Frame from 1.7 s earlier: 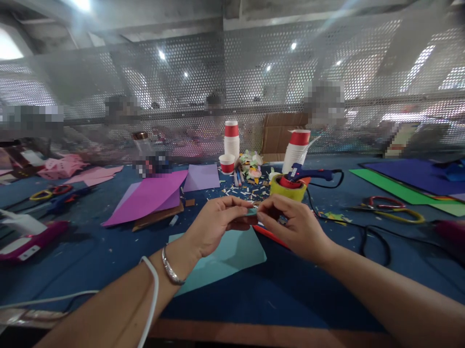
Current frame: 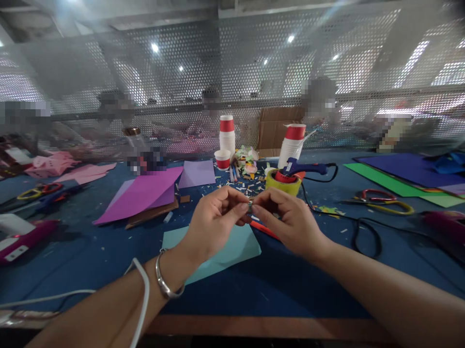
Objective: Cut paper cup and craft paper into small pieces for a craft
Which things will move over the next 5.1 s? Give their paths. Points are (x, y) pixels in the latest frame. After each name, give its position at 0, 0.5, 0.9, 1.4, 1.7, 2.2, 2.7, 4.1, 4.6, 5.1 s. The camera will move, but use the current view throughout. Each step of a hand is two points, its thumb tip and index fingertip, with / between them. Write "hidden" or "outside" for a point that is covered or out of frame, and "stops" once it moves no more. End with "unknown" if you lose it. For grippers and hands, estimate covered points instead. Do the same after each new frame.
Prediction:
small light blue paper piece: (250, 205) (249, 202) (234, 193) (230, 188) (231, 189) (234, 191) (232, 191) (235, 192) (237, 195) (241, 195)
dark scissors with red and black handles: hidden hidden hidden hidden (281, 223) (268, 215) (268, 215) (267, 215) (265, 212) (262, 210)
left hand: (252, 203)/(249, 203) (249, 200)/(242, 200) (237, 192)/(234, 189) (233, 190)/(233, 183) (233, 193)/(232, 183) (234, 196)/(234, 187) (229, 188)/(233, 181) (232, 188)/(232, 182) (245, 195)/(231, 180) (246, 198)/(230, 187)
right hand: (253, 207)/(255, 212) (254, 200)/(255, 204) (269, 207)/(270, 212) (284, 221)/(288, 222) (276, 212)/(284, 218) (261, 205)/(266, 211) (258, 205)/(264, 216) (258, 204)/(265, 211) (254, 200)/(259, 208) (255, 194)/(255, 218)

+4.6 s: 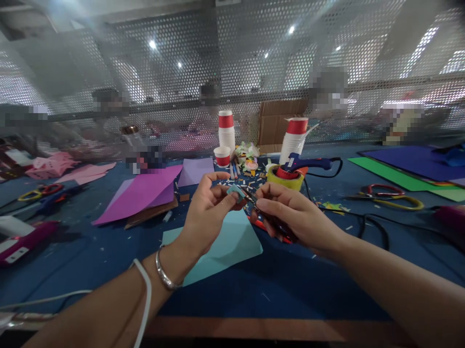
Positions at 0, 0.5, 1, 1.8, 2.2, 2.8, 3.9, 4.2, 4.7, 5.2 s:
small light blue paper piece: (236, 193) (240, 193) (244, 196) (246, 197) (246, 200) (247, 201) (251, 207) (252, 208) (250, 208) (250, 201)
dark scissors with red and black handles: (266, 211) (263, 208) (263, 209) (264, 210) (268, 203) (273, 199) (273, 196) (271, 196) (271, 196) (277, 192)
left hand: (245, 193)/(230, 177) (246, 196)/(229, 184) (248, 199)/(227, 194) (249, 201)/(226, 201) (253, 201)/(226, 198) (251, 206)/(238, 193) (253, 212)/(247, 209) (252, 207)/(242, 205) (252, 204)/(240, 204) (252, 201)/(244, 192)
right hand: (254, 198)/(259, 206) (255, 191)/(256, 217) (255, 193)/(260, 218) (254, 194)/(263, 218) (259, 186)/(267, 211) (249, 205)/(261, 210) (251, 212)/(259, 210) (251, 211)/(260, 211) (250, 211)/(256, 211) (254, 207)/(263, 208)

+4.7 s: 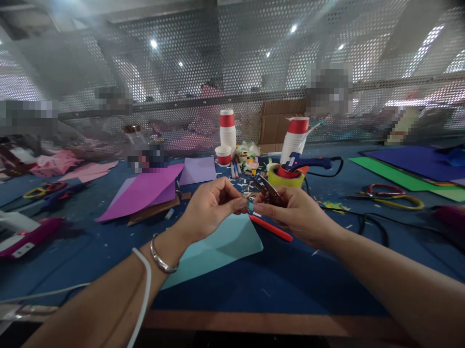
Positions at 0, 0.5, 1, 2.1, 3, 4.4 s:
small light blue paper piece: (251, 206) (250, 199) (250, 196) (238, 184) (239, 185) (247, 192)
dark scissors with red and black handles: (271, 194) (277, 191) (275, 191) (262, 203) (262, 203) (265, 205)
left hand: (252, 201)/(240, 202) (253, 199)/(245, 190) (247, 195)/(245, 198) (237, 183)/(237, 188) (236, 182)/(239, 188) (244, 192)/(245, 193)
right hand: (251, 209)/(256, 209) (254, 205)/(263, 206) (253, 199)/(259, 202) (258, 191)/(250, 220) (258, 191)/(252, 220) (260, 190)/(258, 218)

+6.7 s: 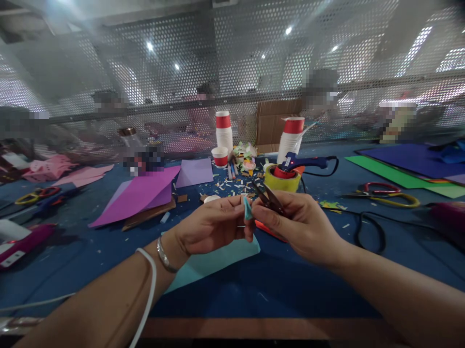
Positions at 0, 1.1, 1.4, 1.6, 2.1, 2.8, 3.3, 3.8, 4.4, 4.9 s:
small light blue paper piece: (248, 208) (244, 200) (245, 199) (245, 200) (244, 203) (244, 202) (244, 200) (247, 202) (233, 194) (233, 192)
dark scissors with red and black handles: (272, 203) (270, 199) (268, 201) (267, 202) (268, 206) (268, 201) (270, 202) (271, 203) (255, 202) (255, 201)
left hand: (249, 209)/(252, 215) (246, 200)/(243, 206) (246, 197)/(243, 203) (247, 200)/(242, 202) (241, 195)/(240, 200) (243, 199)/(239, 196) (248, 200)/(237, 200) (247, 205)/(245, 203) (235, 193)/(235, 187) (235, 194)/(236, 186)
right hand: (252, 211)/(252, 224) (249, 202)/(251, 203) (246, 207)/(252, 210) (248, 207)/(256, 214) (246, 212)/(247, 212) (248, 205)/(251, 212) (250, 202)/(254, 209) (251, 203)/(257, 211) (251, 196)/(254, 212) (248, 199)/(256, 218)

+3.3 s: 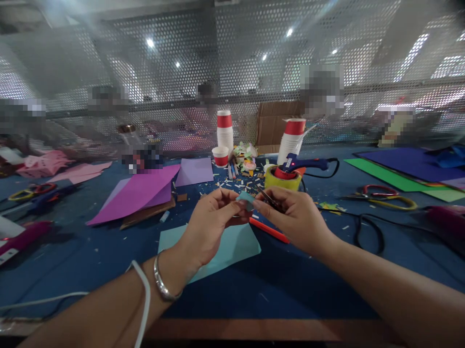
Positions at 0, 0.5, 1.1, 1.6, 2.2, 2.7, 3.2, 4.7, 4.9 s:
small light blue paper piece: (246, 200) (250, 202) (235, 193) (235, 192) (243, 196) (246, 197) (246, 198) stops
dark scissors with red and black handles: (272, 202) (273, 204) (258, 202) (257, 201) (260, 205) (261, 207) stops
left hand: (250, 200)/(239, 200) (249, 205)/(248, 202) (237, 193)/(237, 186) (238, 194)/(238, 186) (243, 200)/(246, 190) (244, 201)/(246, 191) (245, 202)/(247, 191) (248, 204)/(249, 193) (248, 204)/(250, 193)
right hand: (252, 202)/(255, 209) (253, 203)/(258, 212) (254, 196)/(256, 212) (250, 199)/(258, 218) (250, 199)/(259, 220) (249, 201)/(261, 220) (249, 202)/(267, 221) stops

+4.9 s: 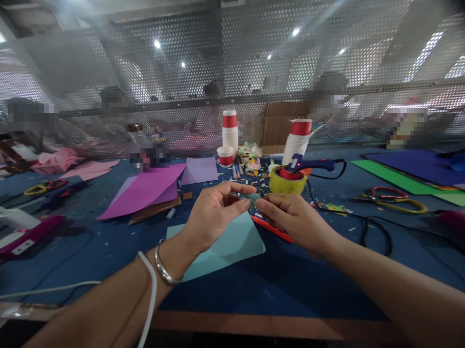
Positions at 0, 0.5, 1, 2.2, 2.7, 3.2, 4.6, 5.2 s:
small light blue paper piece: (254, 198) (253, 200) (249, 193) (255, 204) (255, 205) (255, 209) (252, 199) (252, 202)
dark scissors with red and black handles: (267, 208) (267, 207) (265, 203) (273, 198) (275, 202) (277, 198) (276, 204) (279, 200)
left hand: (254, 203)/(255, 192) (258, 204)/(257, 194) (251, 199)/(249, 187) (259, 209)/(253, 196) (261, 209)/(250, 196) (258, 208)/(248, 199) (252, 202)/(241, 201) (248, 197)/(250, 195)
right hand: (253, 200)/(271, 220) (253, 201)/(271, 221) (254, 201)/(270, 219) (256, 204)/(262, 213) (257, 207)/(262, 213) (255, 204)/(260, 210) (258, 202)/(255, 204) (260, 201)/(258, 203)

